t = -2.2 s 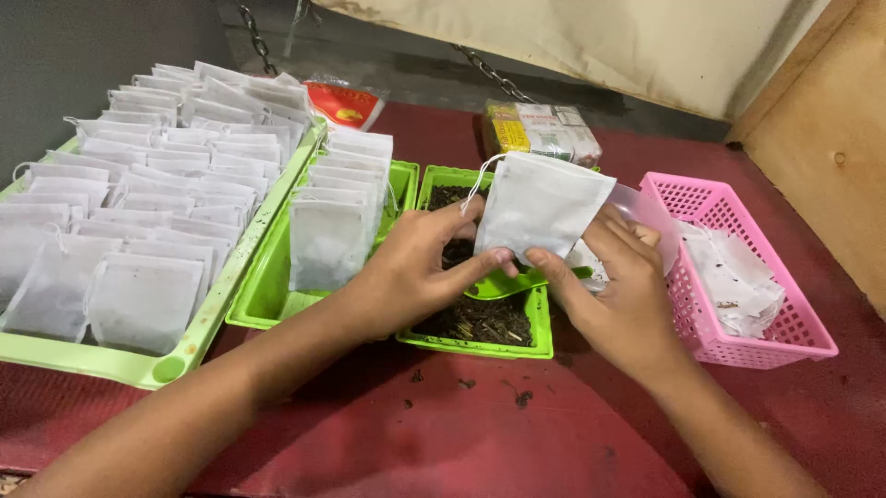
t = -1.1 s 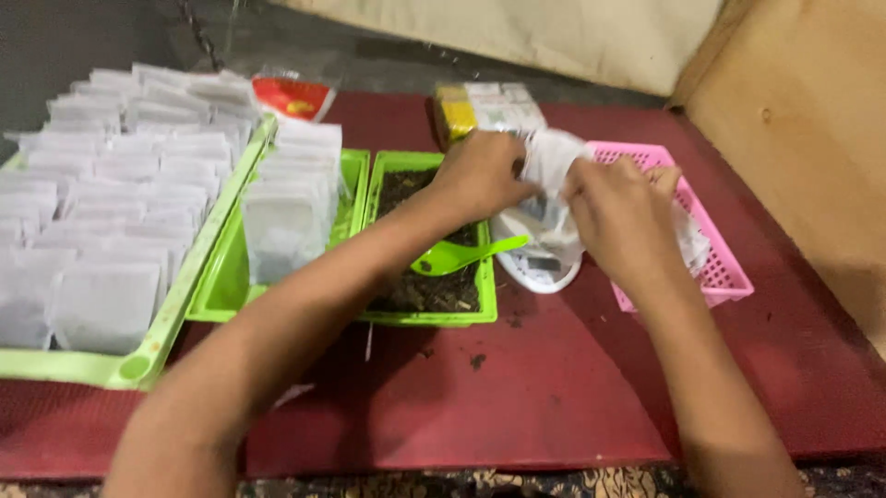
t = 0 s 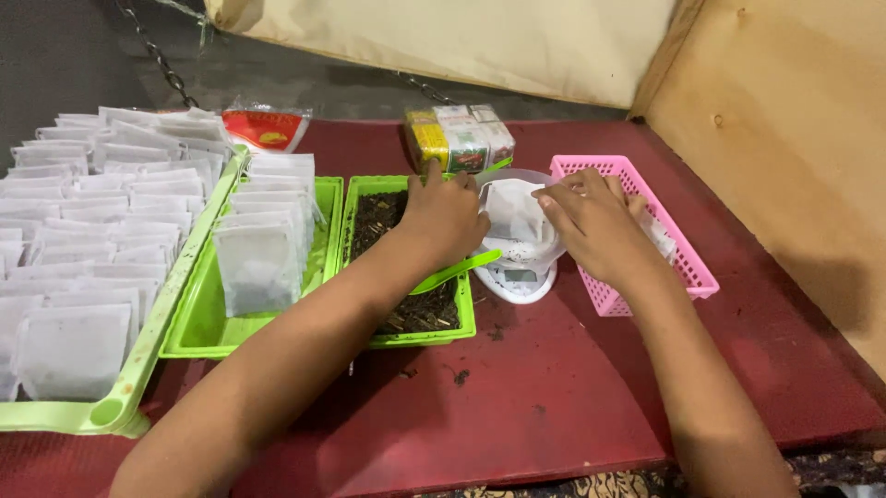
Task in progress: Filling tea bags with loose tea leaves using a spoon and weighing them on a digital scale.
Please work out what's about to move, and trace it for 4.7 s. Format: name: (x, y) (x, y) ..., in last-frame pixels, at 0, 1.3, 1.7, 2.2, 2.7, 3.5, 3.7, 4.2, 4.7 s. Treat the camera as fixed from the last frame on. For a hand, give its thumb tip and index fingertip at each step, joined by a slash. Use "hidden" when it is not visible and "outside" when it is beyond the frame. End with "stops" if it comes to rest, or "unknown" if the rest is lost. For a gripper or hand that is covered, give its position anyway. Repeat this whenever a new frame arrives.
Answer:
left hand: (485, 216)/(466, 185) (492, 225)/(499, 215) (497, 224)/(500, 217) (496, 222)/(502, 213) (497, 221)/(490, 187) (495, 223)/(494, 192) stops
right hand: (544, 206)/(539, 199) (541, 222)/(540, 205) (559, 222)/(534, 224) (555, 223)/(539, 210) (550, 221)/(549, 205) (560, 222)/(561, 209) (558, 223)/(558, 212) (553, 222)/(558, 215) (551, 220)/(552, 212)

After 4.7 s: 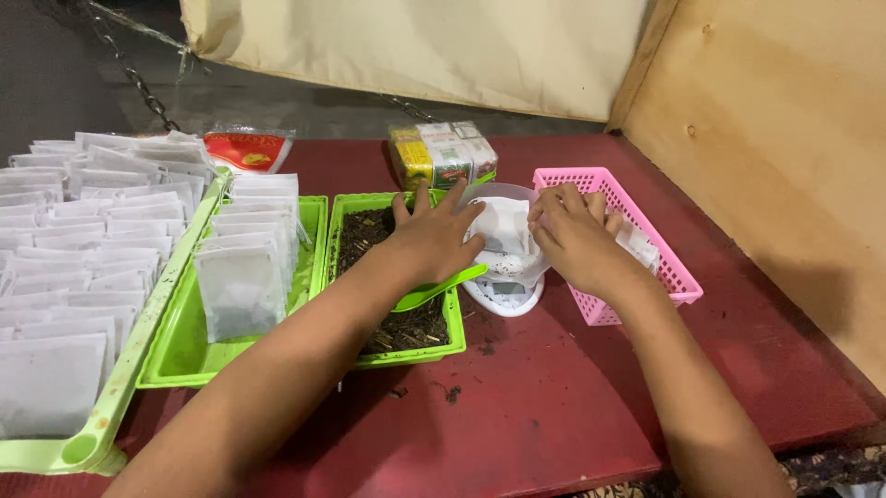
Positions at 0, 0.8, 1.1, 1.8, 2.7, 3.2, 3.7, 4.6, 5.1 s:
white drawstring tea bag: (504, 225) (504, 225) (504, 225) (504, 225) (505, 182) (420, 233) (250, 249) (230, 306) (227, 298)
left hand: (480, 237)/(480, 208) (479, 235)/(478, 209) (481, 234)/(478, 210) (482, 236)/(479, 212) (499, 203)/(474, 142) (415, 245)/(416, 226) (231, 246)/(206, 233) (210, 273)/(207, 253) unknown
right hand: (535, 232)/(537, 224) (535, 231)/(535, 223) (533, 231)/(526, 224) (527, 229)/(524, 229) (545, 188)/(535, 184) (447, 216)/(437, 217) (295, 267)/(273, 247) (301, 282)/(291, 268) (605, 211)/(613, 224)

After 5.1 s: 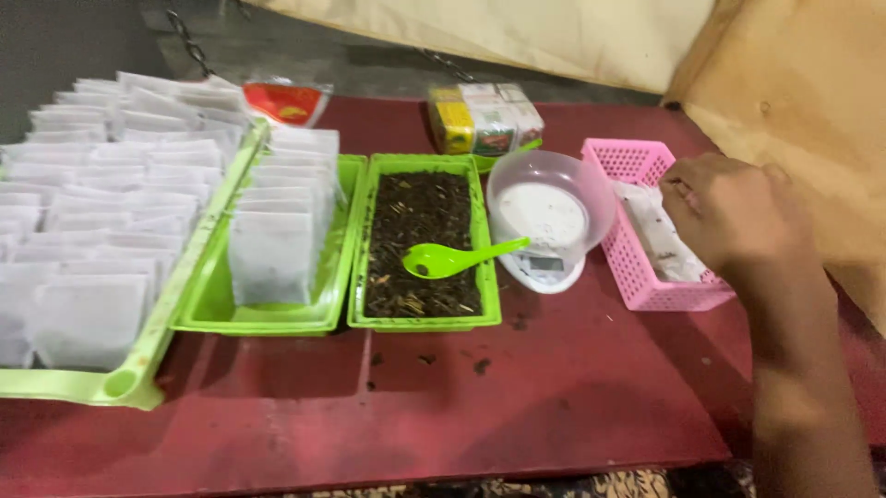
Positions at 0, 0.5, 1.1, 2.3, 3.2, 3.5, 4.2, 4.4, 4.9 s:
white drawstring tea bag: hidden hidden hidden (443, 161) (442, 208) (444, 212) (440, 229) (445, 226) (425, 220)
right hand: (675, 189)/(680, 204) (697, 219)/(679, 202) (698, 244)/(685, 234) (512, 214)/(523, 210) (466, 224)/(472, 224) (471, 220)/(456, 217) (475, 227)/(461, 219) (475, 228)/(467, 210) (478, 244)/(494, 205)

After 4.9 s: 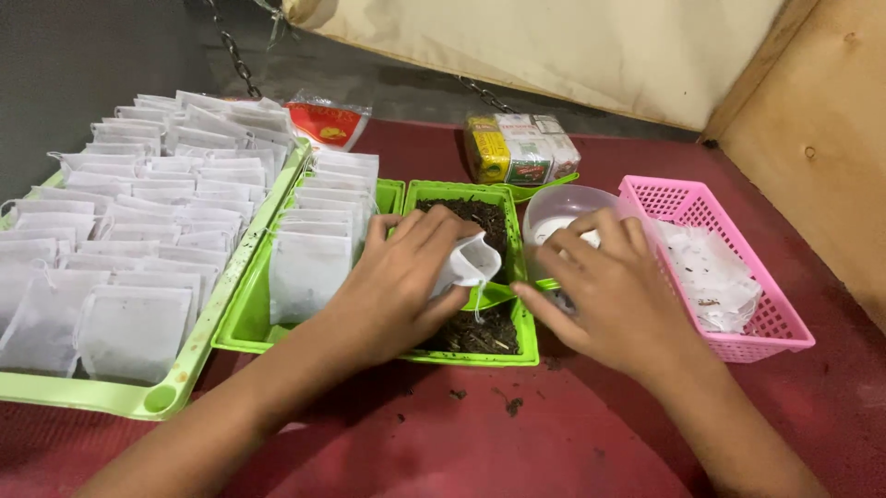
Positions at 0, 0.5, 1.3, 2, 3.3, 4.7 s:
white drawstring tea bag: (464, 267) (443, 233) (428, 225) (445, 242) (442, 244) (449, 252)
green plastic spoon: (501, 292) (490, 257) (488, 300) (502, 311) (506, 279) (505, 238)
left hand: (463, 287)/(473, 241) (442, 257)/(459, 197) (433, 244)/(441, 193) (447, 262)/(463, 209) (444, 264)/(452, 207) (447, 275)/(458, 209)
right hand: (516, 293)/(533, 254) (520, 268)/(543, 272) (516, 293)/(512, 295) (533, 294)/(516, 295) (532, 297)/(525, 282) (529, 259)/(501, 248)

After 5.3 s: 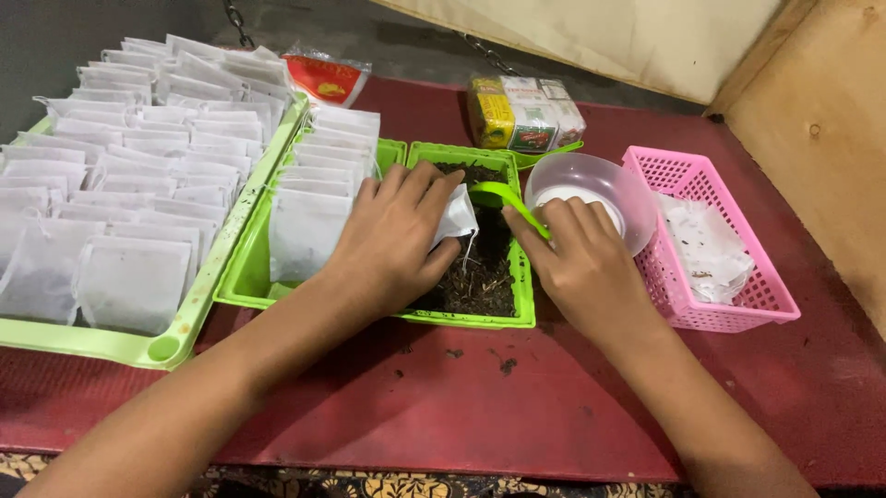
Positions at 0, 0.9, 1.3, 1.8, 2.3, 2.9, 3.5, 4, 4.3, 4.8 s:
white drawstring tea bag: (454, 217) (455, 218) (453, 216) (452, 210) (456, 213) (453, 214) (473, 209) (435, 193) (450, 204) (462, 217)
green plastic spoon: (508, 195) (512, 202) (510, 199) (503, 192) (506, 191) (497, 188) (513, 187) (507, 200) (512, 204) (507, 234)
left hand: (446, 239)/(462, 177) (451, 243)/(461, 179) (450, 241)/(458, 181) (447, 236)/(457, 175) (447, 235)/(465, 175) (451, 237)/(466, 170) (470, 239)/(484, 164) (440, 223)/(445, 153) (451, 236)/(459, 160) (464, 249)/(482, 174)
right hand: (530, 225)/(512, 221) (529, 224)/(519, 225) (545, 220)/(529, 218) (533, 223)/(519, 218) (535, 223)/(520, 212) (526, 226)/(508, 204) (531, 222)/(522, 201) (545, 248)/(536, 221) (546, 249)/(531, 218) (528, 269)/(511, 243)

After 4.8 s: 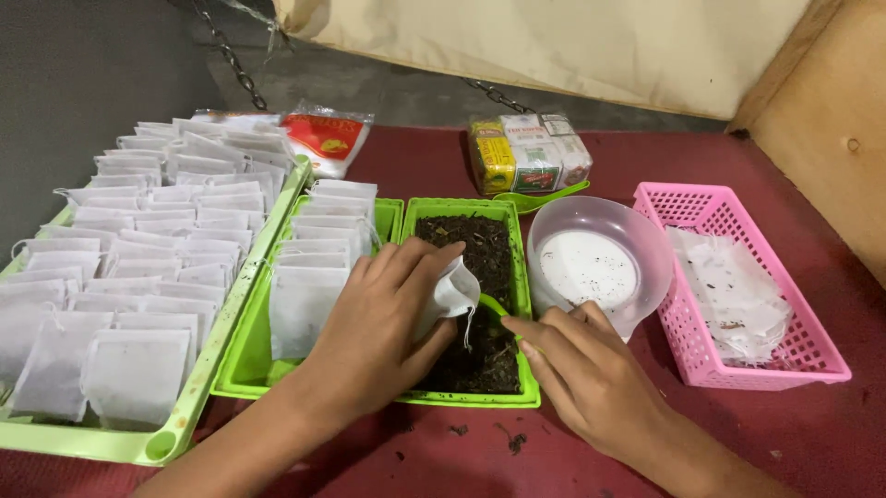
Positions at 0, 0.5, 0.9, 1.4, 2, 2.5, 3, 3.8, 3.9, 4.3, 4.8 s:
white drawstring tea bag: (448, 295) (448, 298) (436, 288) (438, 296) (434, 289) (446, 312) (456, 331) (435, 298) (424, 291) (426, 303) (460, 321)
green plastic spoon: (497, 310) (500, 326) (499, 329) (535, 287) (523, 294) (526, 310) (511, 334) (536, 280) (545, 261) (486, 330) (514, 339)
left hand: (453, 326)/(466, 249) (454, 327)/(464, 256) (443, 314)/(452, 251) (442, 321)/(455, 263) (441, 314)/(448, 250) (453, 339)/(472, 273) (464, 367)/(486, 289) (447, 308)/(463, 322) (436, 290)/(470, 275) (439, 297)/(467, 289) (453, 314)/(478, 288)
right hand: (522, 348)/(502, 320) (527, 352)/(506, 340) (541, 343)/(516, 334) (602, 295)/(574, 303) (589, 295)/(557, 300) (596, 307)/(565, 319) (553, 353)/(527, 336) (593, 320)/(571, 319) (609, 291)/(579, 297) (516, 346)/(498, 308) (510, 386)/(489, 347)

